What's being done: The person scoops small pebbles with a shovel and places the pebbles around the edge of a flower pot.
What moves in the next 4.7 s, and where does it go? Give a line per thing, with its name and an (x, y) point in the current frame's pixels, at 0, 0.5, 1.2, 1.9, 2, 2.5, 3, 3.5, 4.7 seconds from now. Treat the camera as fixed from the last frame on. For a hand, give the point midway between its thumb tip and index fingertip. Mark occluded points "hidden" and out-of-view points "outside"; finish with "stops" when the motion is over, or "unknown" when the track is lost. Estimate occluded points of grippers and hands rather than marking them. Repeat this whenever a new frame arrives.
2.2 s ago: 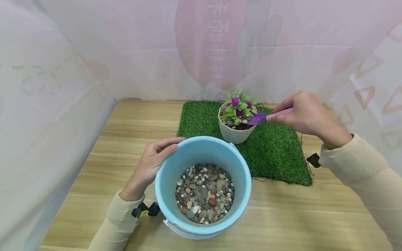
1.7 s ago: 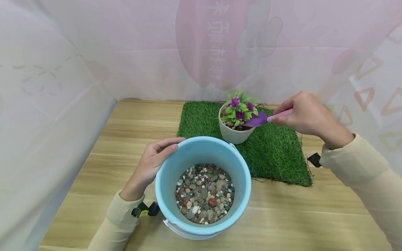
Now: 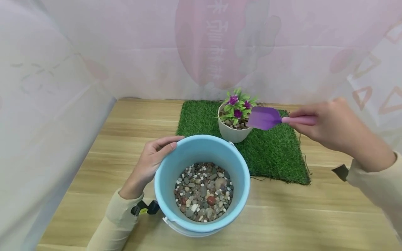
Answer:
purple shovel with pink handle: (280, 120) (279, 122) (257, 148) (226, 166) (224, 168) (219, 172) (214, 172) (205, 177) (203, 181)
scoopful of small mixed pebbles: hidden hidden hidden hidden hidden hidden hidden (191, 185) (178, 189)
right hand: (281, 123) (287, 127) (262, 152) (228, 169) (227, 171) (224, 175) (217, 175) (204, 176) (206, 180)

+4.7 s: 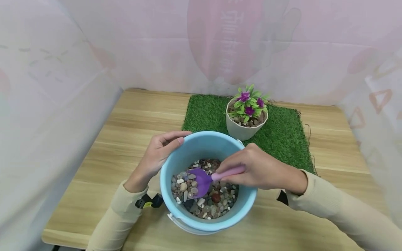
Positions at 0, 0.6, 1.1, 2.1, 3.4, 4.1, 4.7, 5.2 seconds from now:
purple shovel with pink handle: (210, 178) (221, 168) (234, 164) (261, 158) (290, 148) (293, 138) (290, 132) (285, 124)
scoopful of small mixed pebbles: (185, 185) (192, 171) (204, 164) (230, 152) (261, 136) (268, 127) (266, 122) (263, 119)
right hand: (213, 178) (230, 169) (244, 167) (272, 162) (299, 155) (299, 145) (292, 136) (285, 128)

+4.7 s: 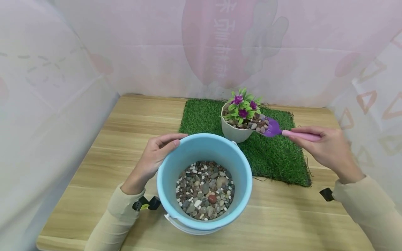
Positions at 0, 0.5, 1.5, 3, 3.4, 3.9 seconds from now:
purple shovel with pink handle: (282, 132) (278, 125) (274, 115) (268, 120) (266, 121) (262, 123)
right hand: (284, 136) (277, 128) (271, 119) (264, 121) (265, 122) (259, 122)

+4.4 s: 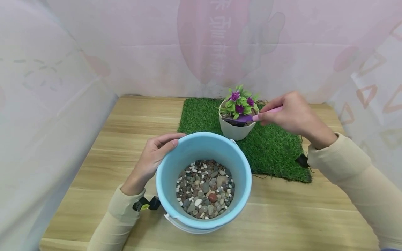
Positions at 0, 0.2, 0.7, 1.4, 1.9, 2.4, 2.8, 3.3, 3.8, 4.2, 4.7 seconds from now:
purple shovel with pink handle: (252, 119) (252, 118) (271, 122) (269, 131) (249, 154) (230, 163) (223, 169) (218, 176) (208, 177) (197, 183) (196, 184)
right hand: (250, 119) (250, 118) (272, 122) (276, 132) (257, 155) (232, 164) (224, 169) (223, 176) (210, 178) (198, 183) (196, 185)

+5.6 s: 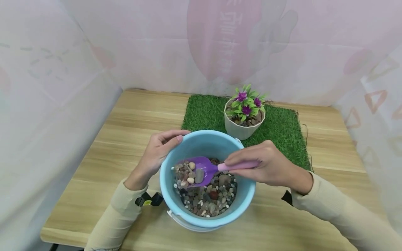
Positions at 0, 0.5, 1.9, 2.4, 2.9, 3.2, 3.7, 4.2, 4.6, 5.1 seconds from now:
purple shovel with pink handle: (215, 169) (229, 162) (268, 154) (282, 150) (289, 145) (291, 140) (290, 131) (286, 119) (281, 110) (278, 106)
scoopful of small mixed pebbles: (188, 174) (200, 164) (239, 148) (253, 140) (263, 135) (266, 130) (266, 122) (265, 113) (263, 112) hidden
right hand: (224, 170) (238, 166) (279, 160) (291, 158) (296, 152) (297, 147) (292, 137) (286, 122) (280, 113) (275, 109)

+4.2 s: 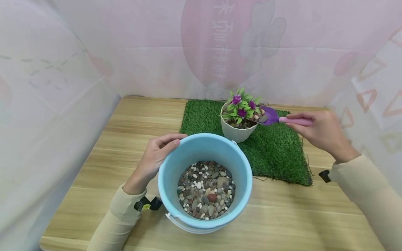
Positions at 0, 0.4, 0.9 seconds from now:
purple shovel with pink handle: (280, 120) (275, 112) (271, 107)
right hand: (280, 123) (274, 114) (269, 110)

